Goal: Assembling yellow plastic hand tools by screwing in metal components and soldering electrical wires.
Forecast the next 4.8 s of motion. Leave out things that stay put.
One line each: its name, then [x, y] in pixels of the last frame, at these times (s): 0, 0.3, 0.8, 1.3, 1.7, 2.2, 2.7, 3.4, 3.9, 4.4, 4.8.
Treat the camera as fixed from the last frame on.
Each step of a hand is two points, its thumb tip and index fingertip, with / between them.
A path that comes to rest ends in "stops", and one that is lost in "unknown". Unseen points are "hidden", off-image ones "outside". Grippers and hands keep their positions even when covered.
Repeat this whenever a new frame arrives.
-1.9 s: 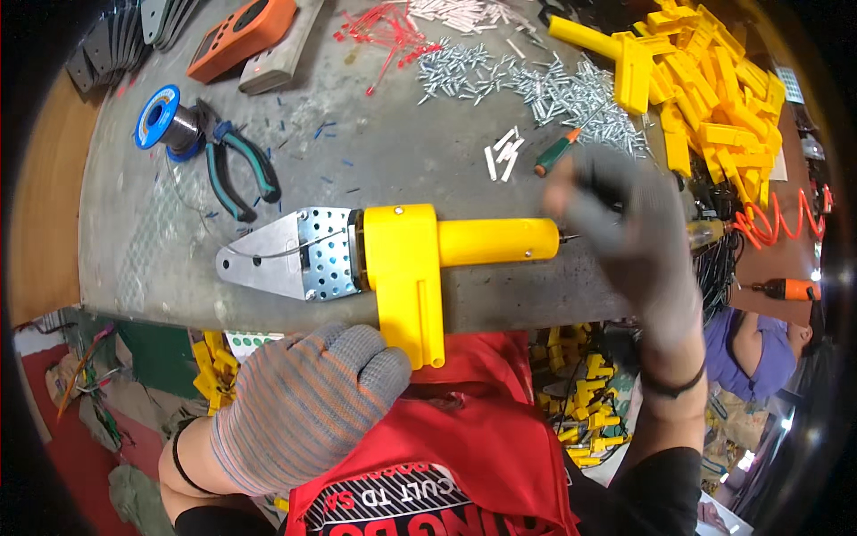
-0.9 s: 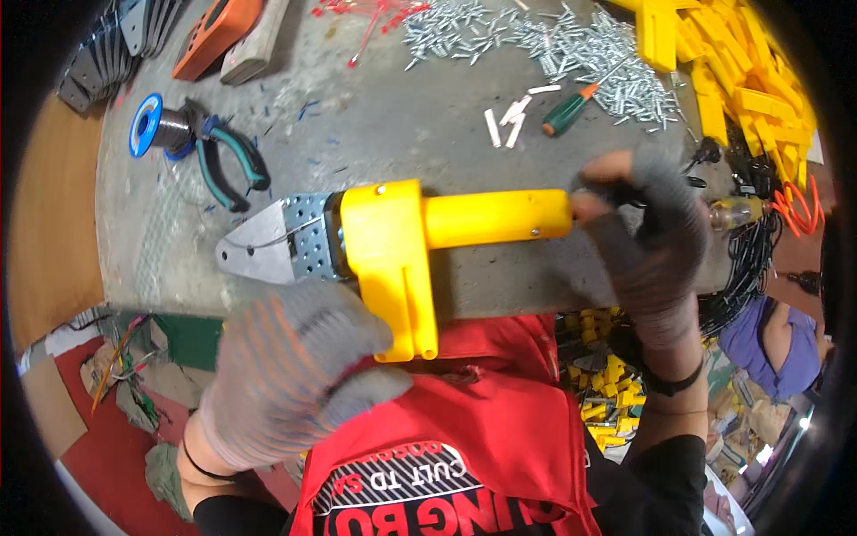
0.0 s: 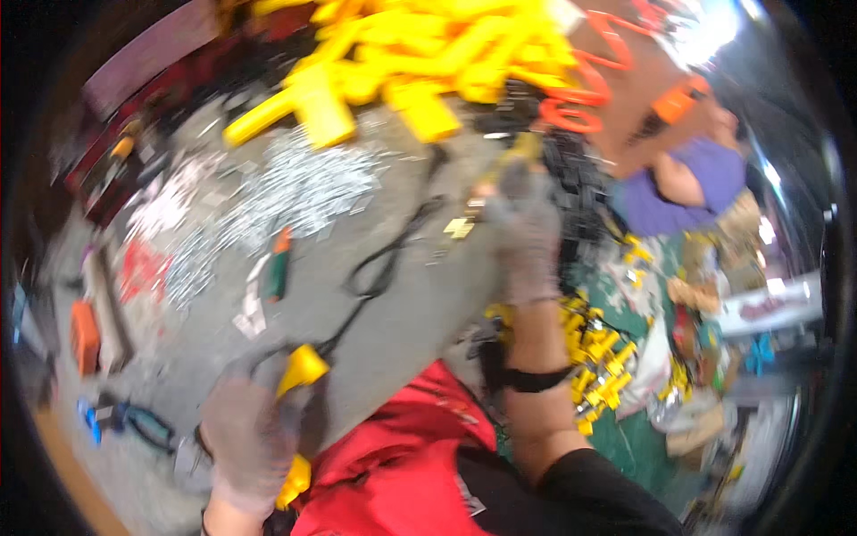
yellow pipe welding tool with metal plate and cord: [274, 415] [252, 421] [231, 424] [244, 422] [241, 415] [248, 408] [240, 414] [243, 419] [234, 429] [244, 417] [227, 385]
olive pneumatic screwdriver: [502, 177] [481, 175] [415, 263] [323, 342] [324, 254] [287, 265] [310, 307] [352, 377] [328, 401] [129, 459] [300, 474]
left hand: [300, 393]/[288, 361] [274, 404]/[266, 374] [299, 389]/[279, 360] [302, 385]/[292, 366] [309, 379]/[292, 361] [307, 378]/[298, 348] [304, 379]/[288, 355] [309, 382]/[285, 363] [309, 411]/[282, 386] [313, 480]/[309, 451] [303, 457]/[276, 422]
right hand: [486, 192]/[519, 170] [474, 174]/[496, 169] [389, 277]/[316, 193] [244, 403]/[210, 302] [217, 320]/[230, 230] [218, 356]/[228, 267] [225, 379]/[224, 268] [301, 476]/[251, 309] [278, 476]/[222, 337] [136, 531]/[103, 426] unknown

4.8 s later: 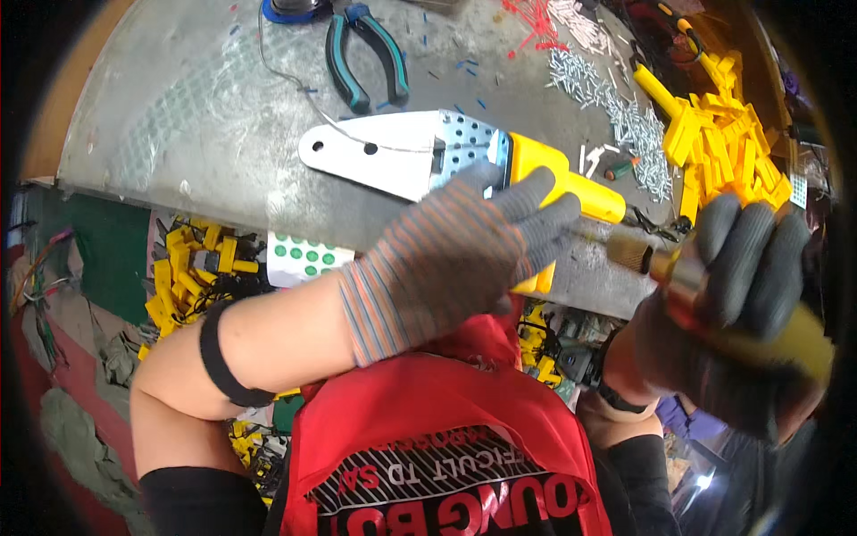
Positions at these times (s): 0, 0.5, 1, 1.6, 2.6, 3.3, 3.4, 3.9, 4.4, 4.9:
yellow pipe welding tool with metal plate and cord: [525, 163] [528, 158] [528, 155] [525, 161] [509, 183] [649, 248] [557, 233] [553, 237] [553, 237] [553, 244]
olive pneumatic screwdriver: [730, 306] [666, 359] [665, 342] [716, 379] [695, 289] [680, 287] stops
left hand: [504, 280]/[555, 237] [512, 266]/[544, 224] [495, 276]/[543, 222] [521, 284]/[542, 241] [556, 230]/[589, 189] [546, 278]/[506, 206] [453, 233]/[391, 186] [407, 360]/[398, 331] [503, 287]/[521, 209] [565, 290]/[626, 179]
right hand: [818, 331]/[790, 214] [669, 472]/[690, 288] [683, 405]/[683, 245] [701, 451]/[732, 336] [700, 298]/[713, 288] [648, 193]/[649, 183] [651, 198]/[655, 189] [661, 210]/[662, 205] [621, 257]/[626, 234] [585, 242]/[584, 226]

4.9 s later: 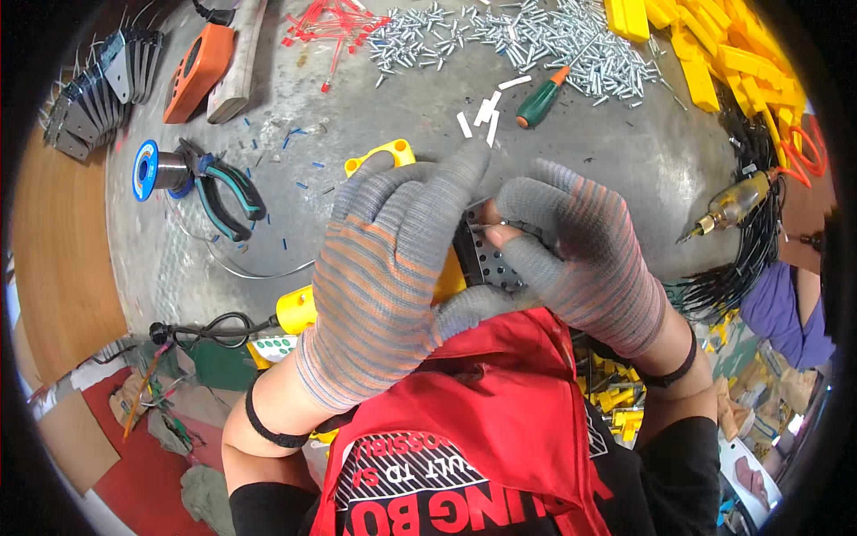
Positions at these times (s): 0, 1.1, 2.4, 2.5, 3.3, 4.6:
yellow pipe welding tool with metal plate and cord: [442, 268] [445, 230] [441, 231] [442, 229] [417, 254] [406, 233]
olive pneumatic screwdriver: [734, 204] [734, 204] [748, 219] [759, 218] [616, 182] [634, 218]
left hand: [499, 304]/[477, 141] [487, 310]/[461, 174] [460, 259]/[425, 177] [459, 261]/[424, 180] [447, 264]/[443, 203] [462, 285]/[459, 242]
right hand: [503, 236]/[499, 214] [458, 287]/[458, 267] [725, 196]/[741, 199] [733, 198]/[741, 193] [664, 160]/[627, 129] [689, 193]/[645, 151]

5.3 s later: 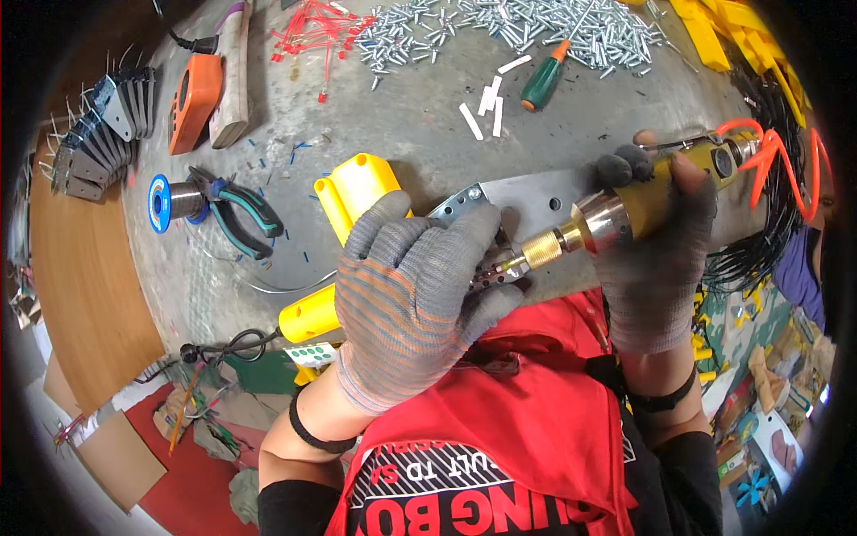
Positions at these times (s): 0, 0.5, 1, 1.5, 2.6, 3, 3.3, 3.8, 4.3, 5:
yellow pipe welding tool with metal plate and cord: [422, 248] [434, 259] [406, 291] [421, 272] [423, 273] [424, 278] [422, 273] [186, 23] [117, 389] [208, 270]
olive pneumatic screwdriver: [636, 204] [625, 212] [726, 218] [623, 156] [636, 192] [627, 193] [644, 188] [741, 116] stops
left hand: [511, 300]/[495, 214] [504, 312]/[453, 213] [336, 387]/[308, 310] [371, 323]/[346, 275] [379, 322]/[358, 265] [384, 326]/[354, 266] [381, 327]/[353, 268] [194, 309]/[205, 194] [114, 397]/[95, 371] [196, 262]/[228, 219]
right hand: [690, 164]/[640, 133] [691, 170]/[633, 135] [783, 185]/[768, 112] [652, 108]/[607, 90] [677, 150]/[623, 125] [654, 143]/[606, 127] [691, 146]/[643, 109] [563, 170]/[553, 42] [187, 147]/[200, 119] [242, 21]/[255, 8]

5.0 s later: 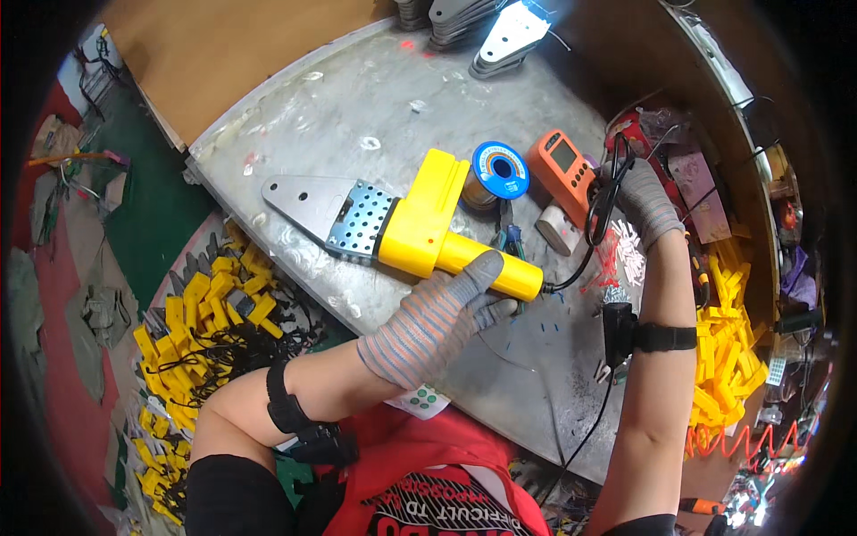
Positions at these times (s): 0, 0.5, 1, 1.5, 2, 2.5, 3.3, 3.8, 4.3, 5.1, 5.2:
yellow pipe welding tool with metal plate and cord: [418, 230] [412, 230] [412, 230] [412, 230] [415, 230] [429, 220] [218, 389] hidden hidden hidden hidden
stack of metal heating plates: [509, 40] [509, 40] [509, 40] [509, 40] [509, 40] [509, 40] [509, 40] [509, 40] [509, 40] [349, 141] [336, 148]
left hand: [494, 256]/[503, 256] [387, 404]/[391, 386] [409, 419]/[419, 398] [407, 409]/[413, 396] [368, 270]/[365, 219] [476, 284]/[480, 261] [250, 404]/[253, 381] [232, 373]/[232, 359] [457, 96]/[438, 69] [324, 186]/[325, 142] [314, 198]/[314, 151]
right hand: [594, 177]/[600, 181] [619, 194]/[613, 186] [435, 416]/[439, 403] [430, 411]/[437, 404] [461, 215]/[464, 216] [642, 193]/[644, 174] [503, 410]/[498, 358] [559, 378]/[551, 339] [553, 409]/[556, 376] [610, 388]/[615, 374] [622, 377]/[625, 364]

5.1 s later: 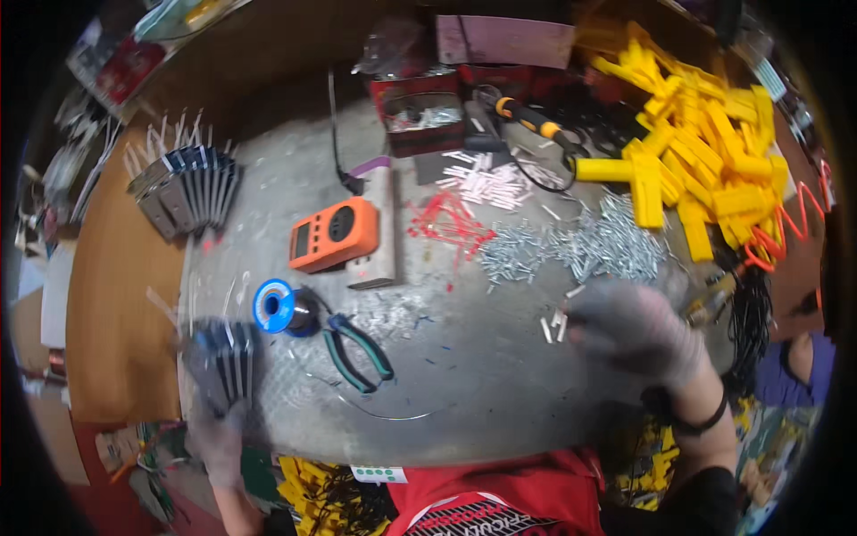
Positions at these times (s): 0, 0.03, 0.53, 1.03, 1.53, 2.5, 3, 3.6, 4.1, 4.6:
stack of metal heating plates: [222, 362] [220, 373] [229, 384] stops
metal heating plate with white wires: hidden hidden [178, 407] [498, 420] [507, 410] [461, 403] [571, 409] stops
black plastic ring: hidden hidden hidden [583, 284] [584, 378] [348, 386] [515, 420] [523, 421] stops
yellow plastic handle housing: [636, 181] [636, 181] [636, 181] [636, 181] [636, 181] [636, 181] [636, 181] [537, 450] [426, 433] [409, 443]
left hand: [240, 391]/[220, 367] [241, 402]/[220, 377] [222, 416]/[161, 386] [509, 448]/[507, 375] [530, 434]/[513, 397] [342, 397]/[341, 323] [552, 424]/[528, 392] [565, 372]/[526, 320] [410, 428]/[401, 398] [407, 442]/[366, 407]
right hand: [581, 340]/[578, 317] [585, 317]/[582, 298] [568, 156]/[578, 139] [610, 266]/[606, 246] [599, 388]/[602, 373] [655, 395]/[611, 364] [639, 252]/[635, 223] [547, 502]/[565, 443] [555, 182]/[548, 166] [574, 265]/[577, 258]

